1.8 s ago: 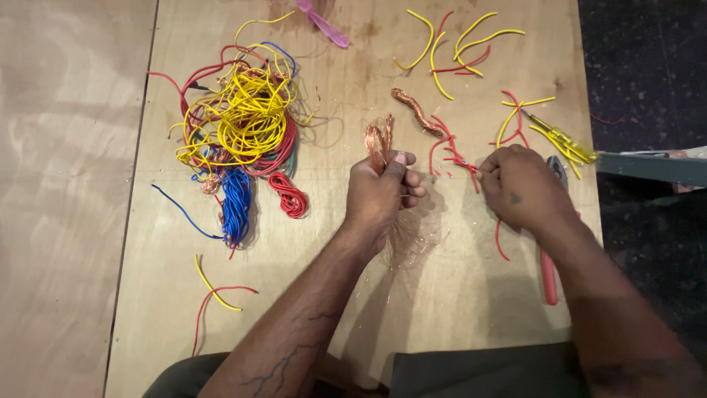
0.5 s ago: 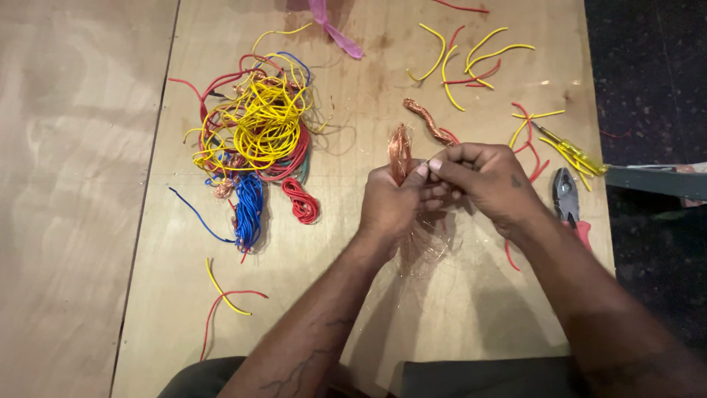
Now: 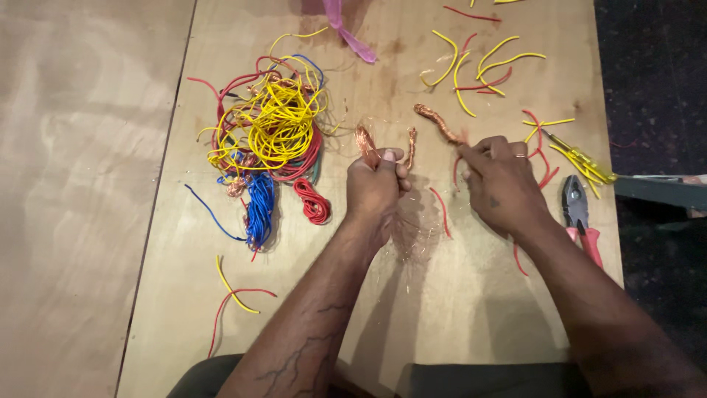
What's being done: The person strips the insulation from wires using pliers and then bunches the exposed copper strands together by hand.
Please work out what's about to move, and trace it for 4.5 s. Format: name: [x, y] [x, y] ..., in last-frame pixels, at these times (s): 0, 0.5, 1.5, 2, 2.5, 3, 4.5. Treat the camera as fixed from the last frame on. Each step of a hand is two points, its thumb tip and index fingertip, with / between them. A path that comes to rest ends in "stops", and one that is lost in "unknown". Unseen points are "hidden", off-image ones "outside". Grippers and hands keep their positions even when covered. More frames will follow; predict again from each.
bundle of bare copper strands: [373, 166] [358, 154] [344, 146] [350, 147] [384, 160] [436, 186] [449, 201]
left hand: [394, 153]/[406, 155] [377, 145]/[387, 143] [378, 136]/[374, 141] [383, 136]/[374, 152] [411, 148]/[413, 165] [457, 172]/[468, 190] [458, 156]/[465, 170]
right hand: [472, 179]/[462, 150] [459, 178]/[464, 153] [443, 183]/[432, 164] [406, 125]/[397, 113] [463, 169]/[471, 169] [469, 208]/[462, 209] [481, 174]/[471, 161]

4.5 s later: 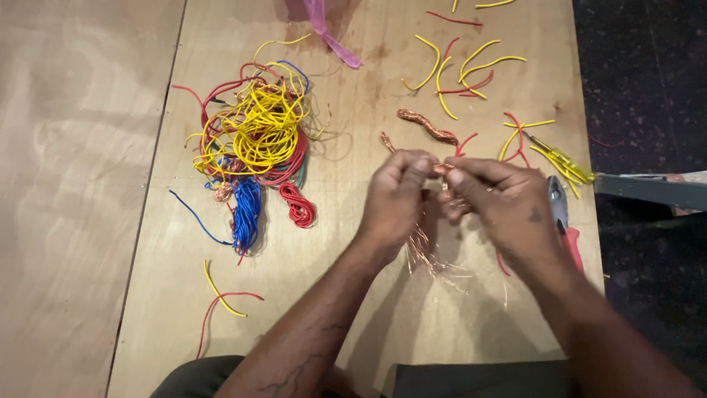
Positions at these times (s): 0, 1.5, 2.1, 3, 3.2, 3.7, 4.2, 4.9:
left hand: [431, 160]/[440, 173] [376, 157]/[388, 172] [389, 168]/[404, 173] [465, 207]/[462, 193] [446, 193]/[446, 197] [448, 193]/[437, 172] [433, 190]/[441, 198] [452, 227]/[464, 222]
right hand: [454, 177]/[445, 164] [428, 197]/[410, 206] [440, 201]/[433, 202] [444, 230]/[440, 217] [437, 223]/[439, 197] [441, 201]/[441, 197] [441, 224]/[420, 217] [414, 277]/[404, 207]

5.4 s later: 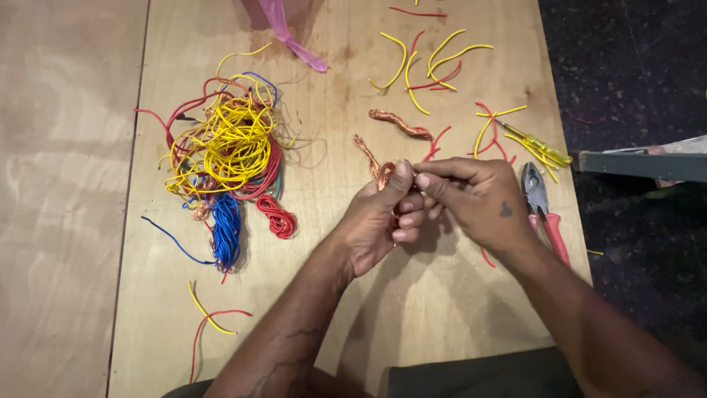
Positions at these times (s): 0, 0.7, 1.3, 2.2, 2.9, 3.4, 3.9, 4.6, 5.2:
bundle of bare copper strands: [389, 188] [371, 183] [363, 184] [392, 194] [381, 185] [371, 196] [396, 193] [417, 211] [391, 229]
left hand: [403, 162]/[415, 190] [390, 171]/[397, 177] [360, 161]/[373, 160] [398, 159]/[408, 189] [403, 176]/[419, 175] [377, 163]/[389, 160] [410, 188]/[425, 195] [442, 220]/[448, 243] [414, 205]/[407, 211]
right hand: [424, 182]/[415, 172] [401, 215]/[394, 202] [386, 240]/[383, 244] [431, 181]/[433, 178] [396, 250]/[379, 250] [370, 277]/[391, 262] [428, 205]/[430, 204] [427, 195]/[419, 185] [410, 208]/[397, 191]

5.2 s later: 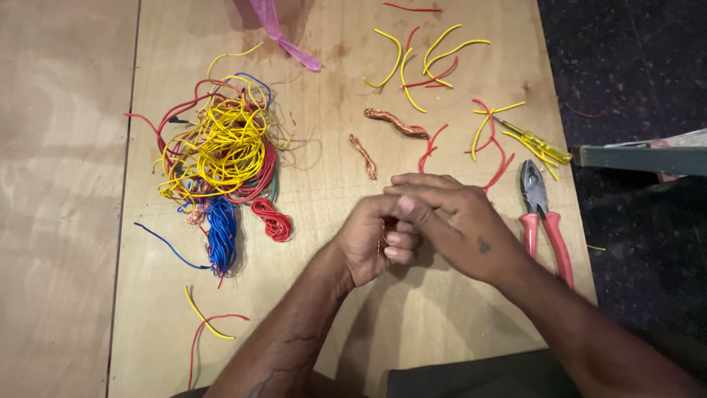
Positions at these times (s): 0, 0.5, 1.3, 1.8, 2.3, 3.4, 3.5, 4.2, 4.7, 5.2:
bundle of bare copper strands: [386, 232] [392, 207] [414, 232] [427, 255] hidden [404, 223] [403, 220] [413, 213] [401, 200] [400, 210]
left hand: [409, 207]/[402, 213] [381, 160]/[413, 199] [403, 178]/[422, 251] [441, 218]/[445, 269] [468, 283]/[433, 255] [401, 170]/[429, 209] [402, 181]/[424, 199] [384, 173]/[384, 160] [389, 170]/[396, 144] [384, 167]/[393, 151]
right hand: [404, 211]/[391, 193] [404, 232]/[412, 141] [435, 242]/[408, 193] [446, 246]/[422, 229] [434, 240]/[405, 224] [418, 215]/[406, 203] [421, 211]/[407, 198] [417, 195]/[406, 189] [406, 225]/[398, 184] [403, 203]/[403, 198]

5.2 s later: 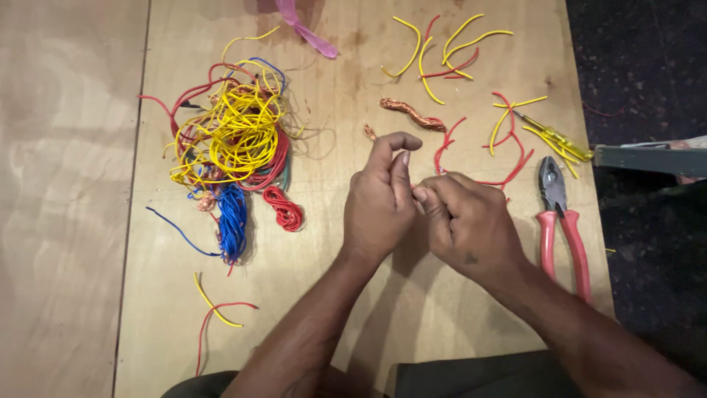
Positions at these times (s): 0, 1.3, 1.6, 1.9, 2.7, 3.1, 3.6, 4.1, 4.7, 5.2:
bundle of bare copper strands: [418, 202] [429, 196] [423, 196] [431, 194] [422, 194] [408, 218] [436, 182] [425, 184] [422, 196] [415, 201]
left hand: [403, 157]/[412, 142] [417, 207]/[418, 205] [415, 207]/[410, 202] [407, 184]/[434, 204] [408, 204]/[403, 200] [403, 221]/[413, 231] [418, 188]/[432, 184] [230, 122]/[229, 122] [219, 189]/[201, 195] [224, 169]/[200, 178]
right hand: [421, 195]/[422, 190] [449, 200]/[440, 195] [435, 197]/[433, 198] [468, 179]/[454, 170] [437, 191]/[431, 205] [437, 219]/[423, 206] [458, 176]/[451, 172] [444, 175]/[444, 183] [434, 188]/[437, 183] [430, 196]/[431, 192]

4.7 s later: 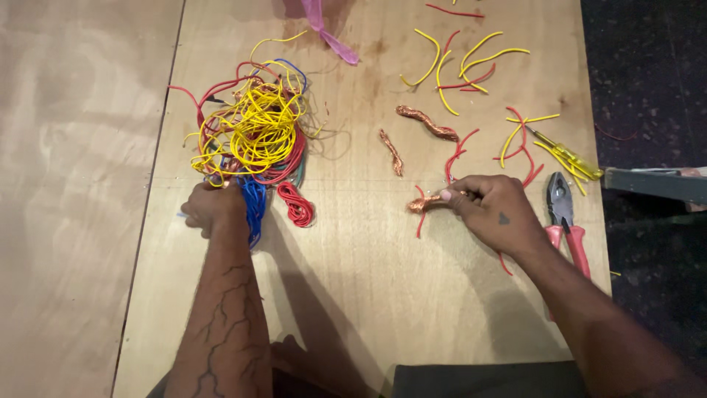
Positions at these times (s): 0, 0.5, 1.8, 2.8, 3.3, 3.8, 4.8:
bundle of bare copper strands: [433, 201] [426, 207] [443, 185] [428, 160] stops
tangle of yellow and red wires: [253, 127] [253, 127] [253, 127] [253, 127] [231, 158] stops
small knotted blue wire: hidden hidden [182, 141] [406, 132] [406, 132] [415, 125] [334, 212]
bunch of twisted copper bundles: hidden hidden hidden hidden [274, 94] [274, 94] [312, 105]
left hand: [237, 181]/[218, 186] [243, 162]/[219, 169] [142, 136]/[141, 109] [347, 121]/[355, 82] [265, 141]/[252, 124] [404, 117]/[389, 105] [298, 87]/[247, 79]
right hand: [445, 194]/[448, 190] [440, 202]/[442, 199] [457, 179]/[457, 184] [442, 195]/[442, 185] [440, 200]/[439, 190] [437, 197]/[436, 188] [440, 188]/[438, 182]

